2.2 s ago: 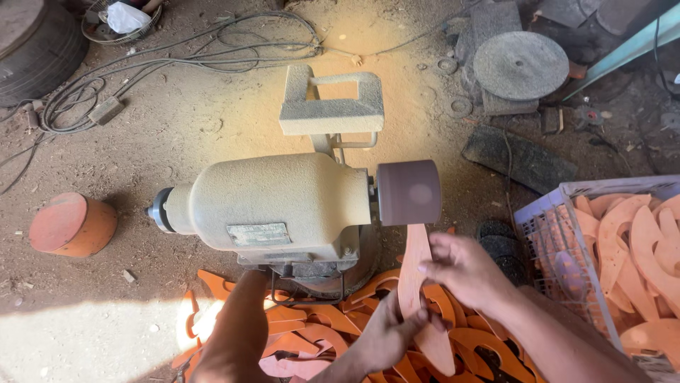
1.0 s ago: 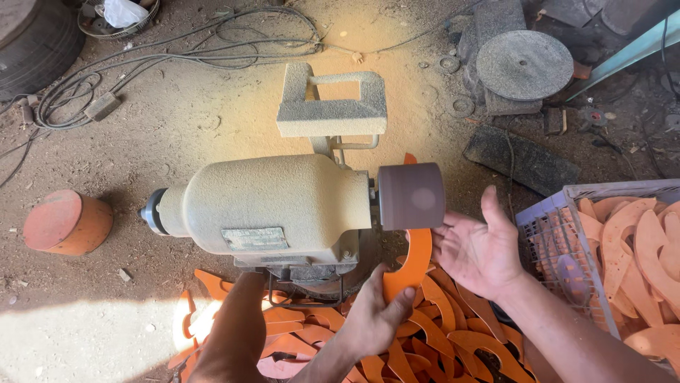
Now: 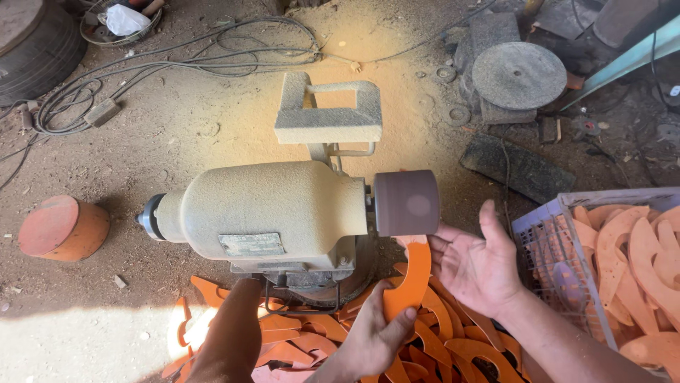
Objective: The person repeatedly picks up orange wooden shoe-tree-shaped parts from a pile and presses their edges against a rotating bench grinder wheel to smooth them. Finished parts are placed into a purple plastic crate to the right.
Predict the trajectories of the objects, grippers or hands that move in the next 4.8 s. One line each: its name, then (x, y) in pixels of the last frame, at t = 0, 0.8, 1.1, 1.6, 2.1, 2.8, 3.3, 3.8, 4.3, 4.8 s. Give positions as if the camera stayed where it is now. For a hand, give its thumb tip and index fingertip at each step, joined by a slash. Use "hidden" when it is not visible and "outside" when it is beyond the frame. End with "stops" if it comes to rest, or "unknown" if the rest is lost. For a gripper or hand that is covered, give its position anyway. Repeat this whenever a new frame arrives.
curved orange wooden part: (420, 262) (420, 233) (420, 265) (424, 285) (427, 309) (430, 306) (418, 243) (410, 236) (425, 268) (418, 235)
left hand: (413, 309)/(409, 293) (415, 274)/(410, 263) (412, 314)/(407, 297) (418, 331)/(411, 318) (424, 344)/(413, 330) (428, 343)/(417, 326) (425, 282)/(417, 262) (426, 267)/(415, 236) (439, 316)/(421, 279) (434, 269)/(422, 242)
right hand: (495, 203)/(418, 228) (489, 180)/(425, 201) (478, 209)/(417, 233) (426, 262)/(422, 249) (425, 287)/(421, 272) (426, 284)/(418, 271) (483, 184)/(418, 211) (488, 161)/(417, 187) (500, 203)/(418, 232) (497, 176)/(427, 198)

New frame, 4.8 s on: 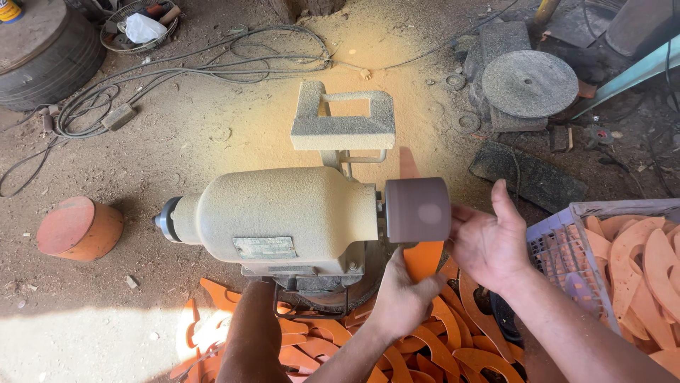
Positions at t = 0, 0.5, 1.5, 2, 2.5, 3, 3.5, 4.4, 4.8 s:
curved orange wooden part: (425, 243) (450, 343) (424, 249) (429, 280) (426, 248) (416, 270) (427, 248) (420, 253) (409, 306)
left hand: (441, 276)/(429, 249) (402, 346)/(403, 339) (434, 286)/(433, 245) (450, 329)/(455, 302) (439, 256)/(439, 253) (444, 297)/(444, 292) (442, 264)/(437, 254) (437, 270)/(438, 266) (436, 336)/(441, 332)
right hand: (504, 185)/(434, 205) (493, 317)/(492, 281) (433, 282)/(429, 260) (463, 332)/(458, 307) (453, 279)/(445, 261) (455, 311)/(458, 295) (443, 283)/(444, 276) (444, 297)/(446, 284) (428, 360)/(439, 329)

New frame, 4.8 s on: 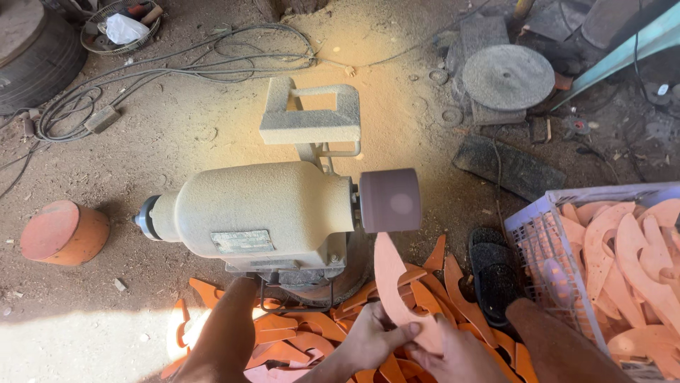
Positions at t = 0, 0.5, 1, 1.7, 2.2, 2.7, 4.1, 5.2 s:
curved orange wooden part: (393, 298) (440, 291) (458, 327) (625, 235) (609, 254) stops
curved orange wooden part: hidden (387, 284) (387, 284) (387, 284) (387, 284) (396, 284) (404, 242) (408, 243)
left hand: (421, 327)/(426, 322) (414, 331)/(414, 308) (422, 336)/(420, 329) (418, 317)/(420, 284) (390, 333)/(389, 320) (390, 298)/(381, 273) (409, 269)/(398, 252) (411, 279)/(398, 265)
right hand: (415, 350)/(426, 320) (448, 267)/(442, 260) (467, 288)/(472, 294) outside (651, 282)/outside (596, 300)/(602, 274) (410, 253)/(401, 233) (410, 263)/(400, 241)

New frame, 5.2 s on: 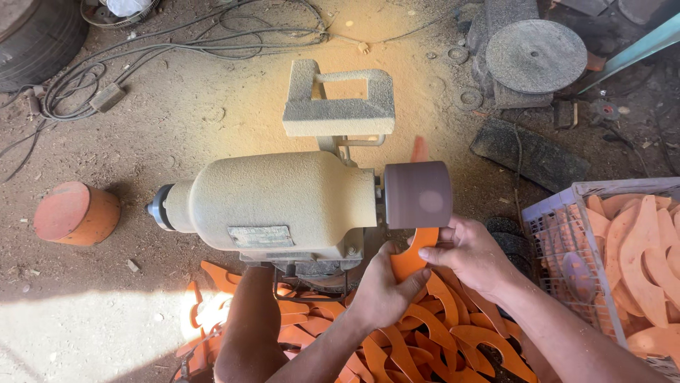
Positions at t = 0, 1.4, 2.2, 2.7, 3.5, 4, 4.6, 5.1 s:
curved orange wooden part: (425, 236) (422, 289) (430, 251) (413, 227) (410, 229) (425, 256) (414, 229) (453, 336)
left hand: (428, 274)/(414, 258) (428, 327)/(417, 309) (424, 295)/(434, 292) (433, 251)/(431, 240) (430, 266)/(428, 255) (436, 308)/(436, 280) (433, 255)/(439, 244) (407, 343)/(410, 335)
right hand: (426, 256)/(416, 233) (420, 317)/(414, 282) (440, 275)/(427, 244) (448, 248)/(425, 211) (445, 260)/(418, 228) (453, 291)/(420, 265) (452, 264)/(423, 228) (503, 315)/(493, 272)

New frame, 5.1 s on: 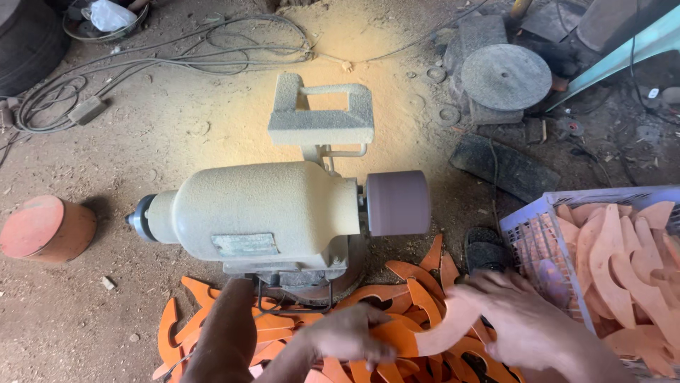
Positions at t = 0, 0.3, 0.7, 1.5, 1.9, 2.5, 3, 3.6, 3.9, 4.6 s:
curved orange wooden part: (433, 340) (423, 297) (407, 248) (405, 284) (412, 240) (406, 288) (403, 246) (389, 284) (411, 270) (391, 236)
left hand: (391, 351)/(393, 344) (393, 293)/(398, 291) (425, 264)/(433, 256) (433, 315)/(439, 304) (427, 251)/(431, 247) (430, 320)/(431, 308) (422, 261)/(426, 250) (404, 328)/(391, 306) (397, 316)/(386, 313) (395, 267)/(392, 277)
right hand: (481, 320)/(471, 278) (465, 330)/(468, 313) (434, 292)/(437, 280) (432, 326)/(439, 306) (428, 276)/(429, 257) (432, 334)/(435, 308) (421, 275)/(423, 260) (391, 318)/(397, 306) (409, 280)/(400, 276) (413, 252)/(402, 233)

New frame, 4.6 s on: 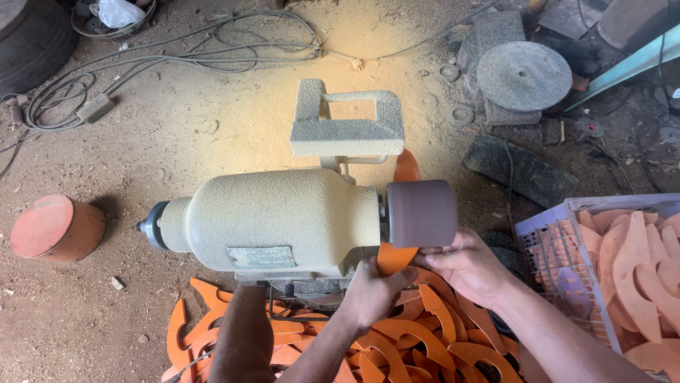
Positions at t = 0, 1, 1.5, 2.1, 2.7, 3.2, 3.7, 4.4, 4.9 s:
curved orange wooden part: (406, 243) (416, 272) (415, 255) (413, 268) (416, 251) (407, 239) (414, 262) (407, 249) (413, 277)
left hand: (411, 275)/(408, 286) (407, 335)/(406, 313) (406, 306)/(407, 294) (406, 324)/(404, 299) (414, 299)/(409, 292) (432, 257)/(425, 258) (431, 307)/(426, 295) (427, 280)/(419, 269) (426, 324)/(423, 303)
right hand: (429, 260)/(418, 240) (418, 309)/(409, 281) (412, 277)/(403, 258) (410, 298)/(402, 270) (417, 271)/(406, 251) (439, 260)/(422, 221) (438, 302)/(415, 255) (435, 276)/(414, 237) (431, 313)/(412, 278)

